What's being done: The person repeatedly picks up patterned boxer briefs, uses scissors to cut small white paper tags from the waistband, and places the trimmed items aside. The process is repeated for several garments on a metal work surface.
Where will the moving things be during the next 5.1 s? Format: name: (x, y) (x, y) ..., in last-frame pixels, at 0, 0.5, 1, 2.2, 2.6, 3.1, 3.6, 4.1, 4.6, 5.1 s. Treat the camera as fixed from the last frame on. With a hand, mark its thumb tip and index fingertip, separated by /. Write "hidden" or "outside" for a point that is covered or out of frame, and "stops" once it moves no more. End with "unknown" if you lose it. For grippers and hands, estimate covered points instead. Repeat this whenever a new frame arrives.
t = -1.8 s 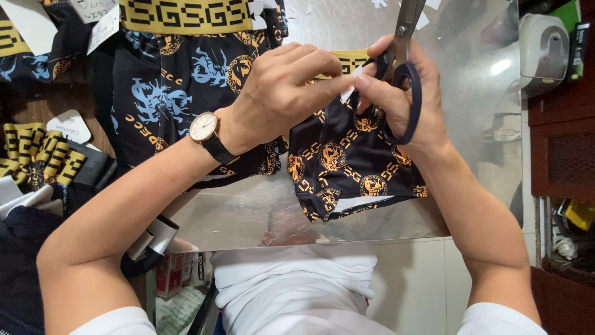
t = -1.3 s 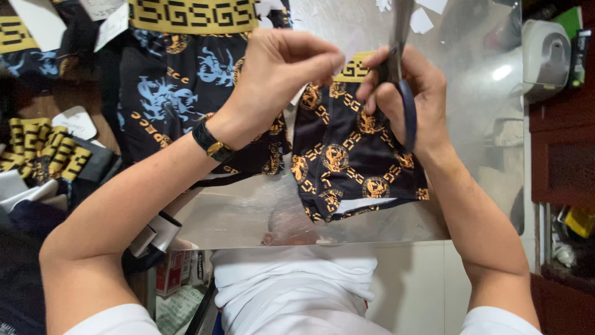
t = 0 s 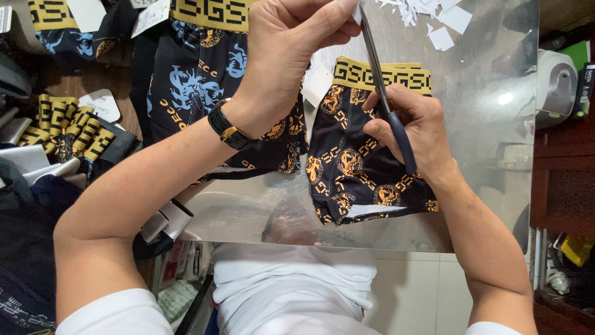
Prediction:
scissors with dark blue handles: (384, 104) (384, 103) (394, 102) (400, 100) (393, 96) (388, 100) (387, 99) (393, 102) (401, 101) (402, 101)
small white paper tag: (357, 14) (345, 2) (357, 17) (359, 11) (356, 4) (357, 10) (358, 12) (348, 0) (360, 13) (360, 17)
left hand: (341, 5)/(352, 5) outside (344, 15)/(348, 26) (342, 10)/(349, 20) (341, 2)/(353, 3) (342, 9)/(355, 10) (343, 12)/(357, 11) outside/(348, 2) (349, 17)/(354, 25) (350, 18)/(354, 27)
right hand: (360, 125)/(371, 110) (381, 132)/(369, 116) (400, 133)/(378, 117) (392, 132)/(388, 111) (386, 121)/(371, 104) (375, 122)/(370, 106) (370, 122)/(371, 108) (400, 125)/(372, 111) (407, 126)/(383, 115) (401, 127)/(387, 115)

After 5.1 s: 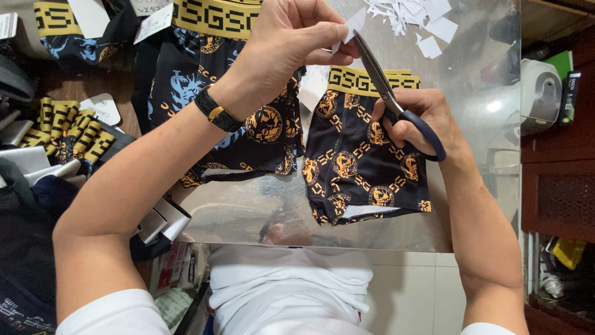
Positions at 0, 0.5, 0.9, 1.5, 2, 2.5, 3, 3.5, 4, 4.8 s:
scissors with dark blue handles: (392, 104) (447, 69) (482, 78) (482, 88) stops
small white paper tag: (351, 26) (348, 19) (352, 24) (364, 191) (375, 113) (368, 103) (359, 115) (425, 94) (404, 98) (384, 95)
black boxer briefs with gold pattern: (365, 149) (365, 149) (365, 149) (365, 149) (365, 149) (365, 149) (365, 149) (365, 149) (365, 149) (343, 158)
left hand: (343, 28)/(346, 36) (339, 22)/(345, 25) (340, 35)/(345, 36) (350, 191)/(349, 187) (365, 123)/(364, 121) (359, 115)/(353, 110) (354, 113)/(352, 105) (374, 116)/(375, 93) (377, 114)/(381, 97) (371, 91)/(370, 78)
right hand: (392, 129)/(379, 119) (424, 77)/(433, 64) (474, 97)/(490, 74) (388, 35)/(367, 12) (410, 39)/(389, 60) (368, 107)/(370, 90) (368, 111)/(362, 111) (440, 88)/(440, 87) (419, 93)/(418, 91) (391, 91)/(386, 91)

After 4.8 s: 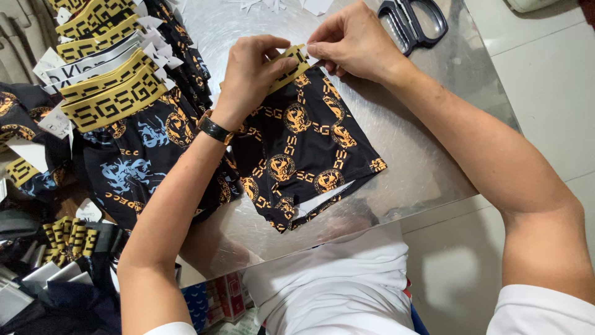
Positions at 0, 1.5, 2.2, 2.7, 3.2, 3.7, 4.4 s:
small white paper tag: (306, 54) hidden (127, 60) stops
black boxer briefs with gold pattern: (302, 138) (173, 128) (128, 139) (144, 158) stops
black boxer briefs with blue and gold pattern: (33, 177) (33, 177) (33, 177) (126, 177) (221, 178) (317, 178) (318, 173)
right hand: (310, 47)/(308, 48) (310, 27)/outside (136, 47)/(149, 28) (247, 49)/(251, 40) (210, 185)/(162, 66) (366, 102)/(366, 39) (405, 45)/(406, 39)

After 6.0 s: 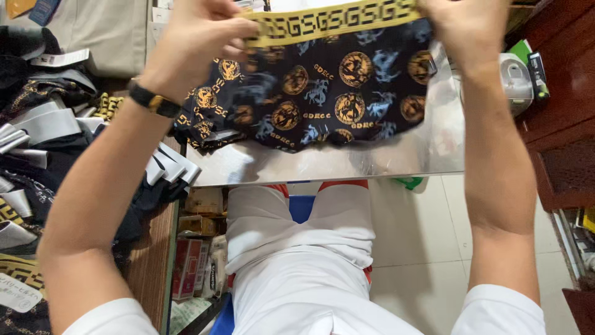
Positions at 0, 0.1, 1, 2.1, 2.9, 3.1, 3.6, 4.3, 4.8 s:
black boxer briefs with blue and gold pattern: (330, 79) (321, 85) (345, 77) (330, 114) stops
small white paper tag: hidden hidden hidden hidden hidden (362, 10) (329, 75) (329, 78) (332, 82)
left hand: (259, 22)/(251, 20) (298, 32)/(294, 34) (303, 48)/(302, 13) (333, 99)/(333, 65) (340, 119)/(338, 77) (339, 107)/(334, 59) (320, 76)/(319, 78) (322, 82)/(323, 68) (324, 82)/(324, 77)

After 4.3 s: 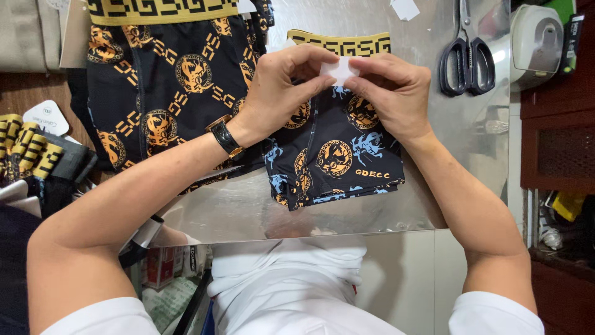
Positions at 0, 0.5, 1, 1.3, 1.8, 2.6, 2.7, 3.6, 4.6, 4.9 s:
scissors with dark blue handles: (464, 45) (464, 45) (464, 45) (464, 45) (464, 45) (464, 45) (464, 45) (464, 45) (455, 42) (482, 4)
small white paper tag: (339, 72) (344, 79) (342, 88) (337, 93) (340, 92) (335, 92) (334, 91) (333, 88) (324, 16) outside
left hand: (330, 79)/(334, 58) (333, 82)/(333, 73) (338, 82)/(337, 82) (334, 83)/(334, 89) (335, 85)/(331, 88) (329, 88)/(332, 85) (329, 88)/(333, 85) (328, 86)/(334, 81) (314, 30)/(323, 29) (308, 9)/(316, 8)
right hand: (348, 84)/(351, 61) (351, 83)/(353, 73) (353, 84)/(349, 76) (349, 87)/(346, 87) (349, 84)/(346, 90) (345, 88)/(343, 83) (343, 88)/(341, 84) (343, 88)/(340, 83) (455, 63)/(478, 40) (468, 28)/outside

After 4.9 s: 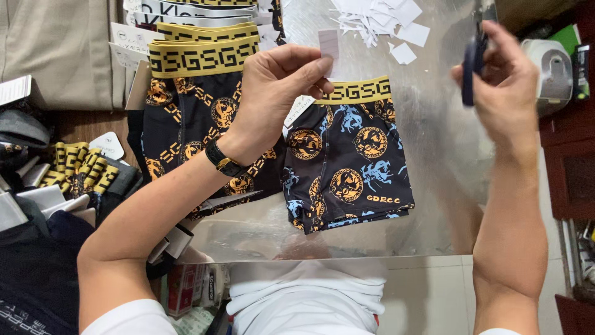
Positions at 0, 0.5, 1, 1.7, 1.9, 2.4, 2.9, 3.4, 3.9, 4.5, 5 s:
scissors with dark blue handles: (476, 51) (358, 115) (354, 118) (351, 115) (351, 115) (353, 115) (355, 107) (353, 119) stops
small white paper tag: (328, 52) (329, 39) (333, 49) (331, 49) (330, 50) (337, 62) (333, 58) (329, 49) (329, 50) (335, 61) (335, 60)
left hand: (321, 63)/(328, 61) (321, 50)/(329, 51) (326, 61)/(334, 58) (325, 61)/(333, 59) (326, 60)/(332, 60) (332, 74)/(338, 70) (327, 69)/(334, 67) (323, 61)/(331, 55) (323, 62)/(333, 57) (331, 73)/(338, 70) (331, 72)/(335, 65)
right hand: (466, 71)/(481, 36) (354, 141)/(341, 112) (339, 140)/(343, 115) (338, 141)/(343, 118) (336, 140)/(344, 119) (339, 139)/(346, 117) (343, 131)/(347, 116) (339, 143)/(342, 120) (339, 144)/(346, 124) stops

